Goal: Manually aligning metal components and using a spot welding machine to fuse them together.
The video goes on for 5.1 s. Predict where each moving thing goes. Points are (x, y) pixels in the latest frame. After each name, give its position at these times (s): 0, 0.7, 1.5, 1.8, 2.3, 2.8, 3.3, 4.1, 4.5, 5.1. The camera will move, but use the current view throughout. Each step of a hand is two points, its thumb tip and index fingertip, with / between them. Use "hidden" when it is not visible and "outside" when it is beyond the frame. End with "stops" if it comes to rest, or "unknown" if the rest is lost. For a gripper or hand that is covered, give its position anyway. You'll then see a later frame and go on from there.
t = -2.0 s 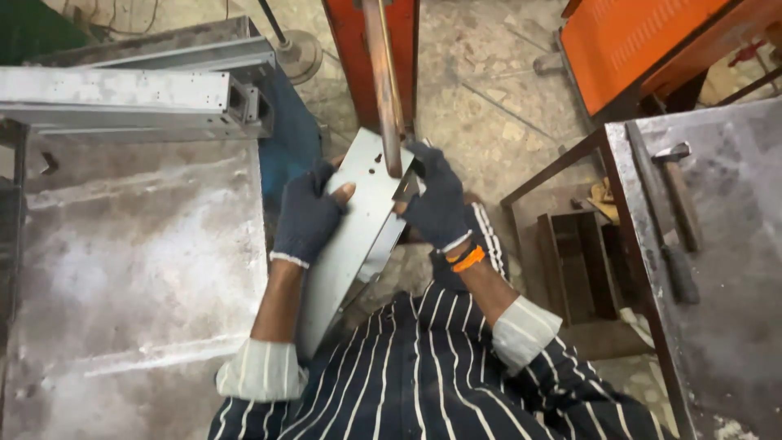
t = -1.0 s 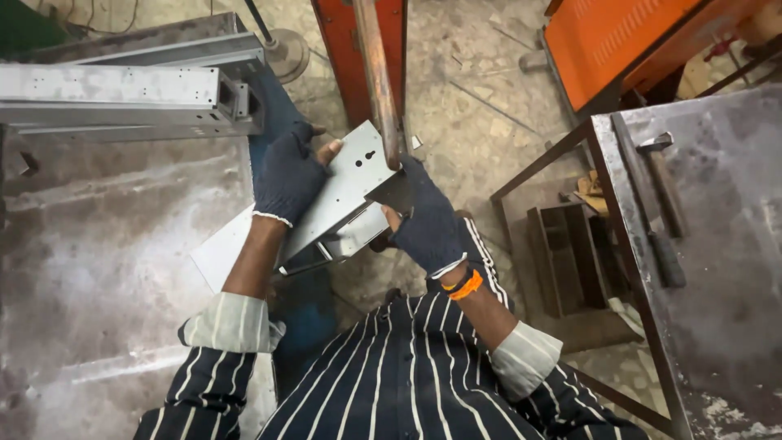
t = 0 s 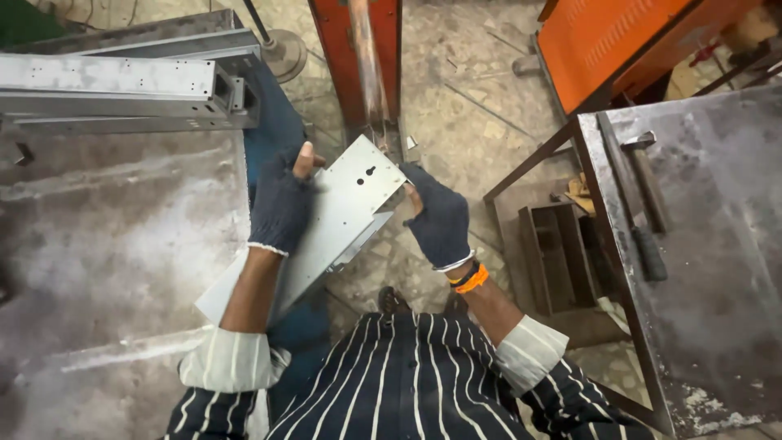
grey sheet-metal frame: (320, 230) (409, 304) (559, 329) (734, 366) outside outside outside outside outside hidden
small flat metal strip: hidden hidden hidden hidden hidden hidden hidden (570, 179) (423, 219) (292, 253)
left hand: (309, 146)/(320, 165) (460, 253)/(454, 227) (624, 263)/(611, 268) (622, 154)/(618, 161) (607, 161)/(606, 176) (634, 170)/(627, 185) (639, 167)/(627, 183) (595, 183)/(581, 192) (446, 219)/(443, 220) (302, 243)/(312, 244)
right hand: (408, 185)/(405, 168) (478, 248)/(481, 242) (597, 413)/(614, 413) (710, 344)/(759, 353) outside outside outside (746, 146)/(780, 112) (511, 185)/(517, 155) (389, 235)/(382, 211)

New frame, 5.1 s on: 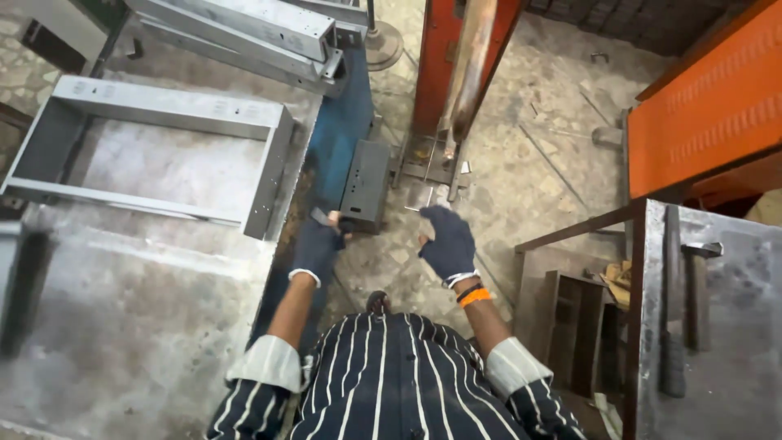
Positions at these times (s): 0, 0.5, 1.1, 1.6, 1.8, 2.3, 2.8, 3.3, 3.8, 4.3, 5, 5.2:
grey sheet-metal frame: (149, 156) (159, 145) (240, 196) (420, 264) (515, 280) (520, 299) (481, 254) (465, 239) (460, 232) (466, 232) stops
small flat metal strip: (321, 218) hidden hidden hidden (521, 284) (497, 324) (460, 276) (439, 246) (419, 148) (422, 145) hidden hidden
left hand: (335, 212)/(342, 217) (280, 168)/(270, 172) (367, 235)/(366, 233) (579, 316)/(556, 318) (540, 297)/(525, 302) (515, 332)/(511, 328) (469, 286)/(469, 290) (441, 264)/(443, 266) (415, 153)/(409, 153) (418, 150)/(420, 143) (440, 142)/(443, 130) (438, 148)/(442, 136)
right hand: (419, 237)/(422, 212) (435, 276)/(440, 255) (422, 263)/(426, 250) (546, 255)/(517, 244) (550, 266)/(527, 249) (533, 290)/(511, 267) (494, 238)/(481, 217) (446, 238)/(492, 175) (449, 244)/(490, 169) (454, 245)/(490, 169) (457, 246)/(490, 168) (459, 240)/(488, 169)

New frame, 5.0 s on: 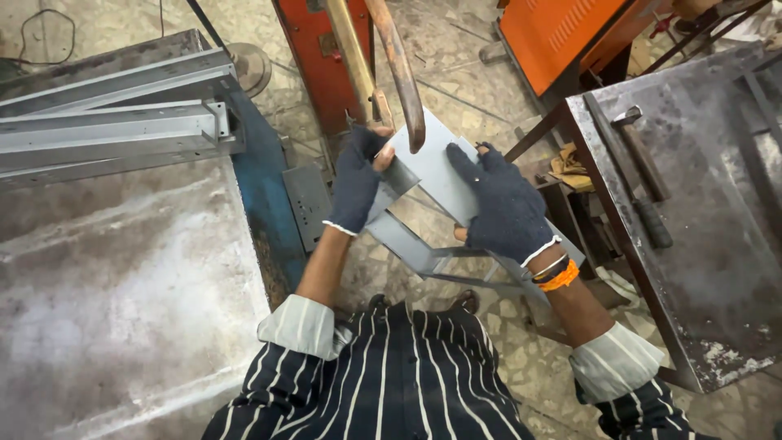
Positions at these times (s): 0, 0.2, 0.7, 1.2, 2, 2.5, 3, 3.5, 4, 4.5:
grey sheet-metal frame: (452, 214) (451, 211) (466, 215) (468, 207) (473, 196) (477, 201) (476, 195) (470, 193) (503, 161) (502, 154)
left hand: (389, 145)/(383, 132) (389, 151)/(385, 137) (381, 150)/(373, 130) (385, 150)/(378, 134) (390, 152)/(385, 138) (391, 153)/(386, 142) (403, 154)/(386, 133) (405, 155)/(378, 128) (441, 172)/(389, 146) (441, 173)/(390, 149)
right hand: (459, 234)/(452, 148) (458, 228)/(452, 150) (456, 228)/(452, 158) (456, 222)/(455, 154) (461, 225)/(458, 152) (463, 225)/(458, 155) (460, 223)/(459, 149) (453, 213)/(453, 146) (496, 187)/(464, 128) (503, 183)/(462, 127)

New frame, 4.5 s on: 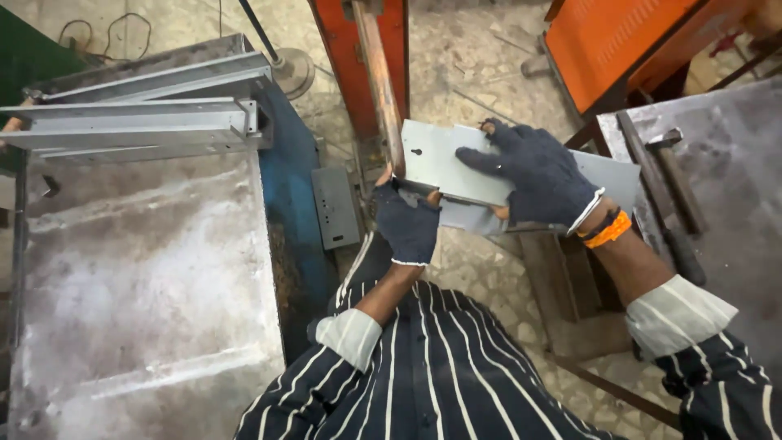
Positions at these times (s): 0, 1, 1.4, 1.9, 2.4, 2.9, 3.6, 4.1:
grey sheet-metal frame: (501, 181) (462, 245) (480, 259) (532, 317) (514, 266) (477, 252) (478, 270) (483, 268)
small flat metal strip: hidden hidden hidden (435, 234) (470, 177) (556, 219) (543, 227) (334, 147)
left hand: (442, 194)/(393, 168) (428, 201)/(405, 158) (437, 227)/(413, 179) (431, 252)/(430, 244) (458, 194)/(462, 206) (536, 235)/(530, 233) (517, 257)/(530, 234) (328, 176)/(336, 179)
right hand: (499, 210)/(459, 153) (442, 238)/(472, 165) (455, 257)/(480, 184) (484, 296)/(509, 229) (626, 309)/(696, 236) (536, 276)/(542, 259) (502, 279)/(507, 267) (542, 274)/(549, 269)

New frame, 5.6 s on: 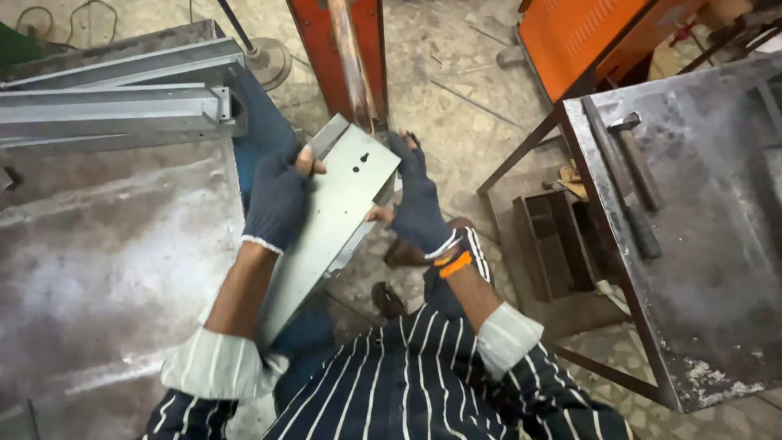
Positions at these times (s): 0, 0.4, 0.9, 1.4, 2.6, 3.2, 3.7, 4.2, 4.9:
grey sheet-metal frame: (324, 232) (332, 205) (336, 202) (333, 216) (331, 222) (334, 221) (333, 220) (329, 223) (326, 237)
small flat metal strip: (326, 136) (328, 102) (325, 112) (348, 193) (385, 123) (386, 119) hidden hidden hidden
left hand: (308, 148)/(317, 173) (313, 114)/(321, 137) (312, 126)/(325, 152) (328, 203)/(327, 196) (327, 171)/(321, 150) (327, 166)/(321, 148) (330, 166)/(323, 147) (322, 166)/(318, 148) (321, 181)/(316, 163)
right hand: (361, 211)/(396, 139) (365, 180)/(389, 119) (374, 177)/(385, 117) (350, 196)/(366, 163) (383, 133)/(379, 110) (363, 156)/(378, 111) (370, 169)/(384, 113) (367, 175)/(382, 119) (372, 187)/(376, 131)

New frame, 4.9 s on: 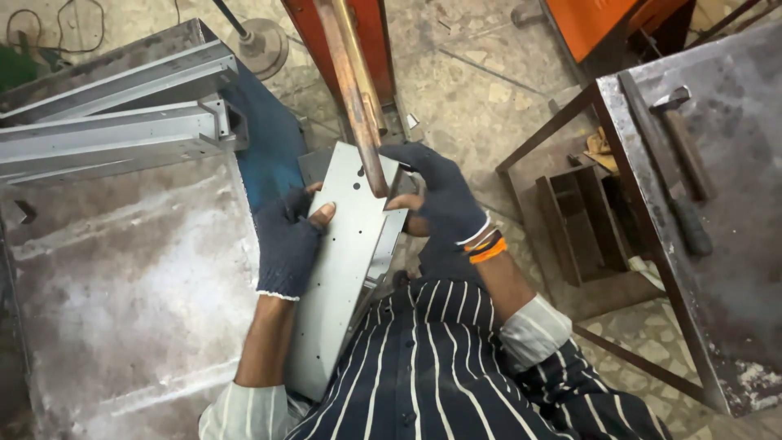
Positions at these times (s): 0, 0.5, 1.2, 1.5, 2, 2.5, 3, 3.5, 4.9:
grey sheet-metal frame: (342, 269) (342, 265) (346, 266) (346, 265) (346, 248) (312, 235) (296, 231) (302, 230) (475, 349)
left hand: (331, 207)/(323, 186) (332, 209)/(319, 187) (336, 209)/(324, 185) (333, 209)/(321, 196) (337, 182)/(330, 166) (321, 160)/(308, 147) (318, 161)/(307, 166) (325, 163)/(311, 167) (564, 316)/(545, 315)
right hand: (387, 210)/(387, 149) (395, 168)/(384, 152) (369, 206)/(393, 151) (394, 188)/(393, 157) (379, 183)/(394, 132) (376, 207)/(391, 153) (387, 210)/(391, 166) (397, 199)/(398, 179) (617, 363)/(599, 337)

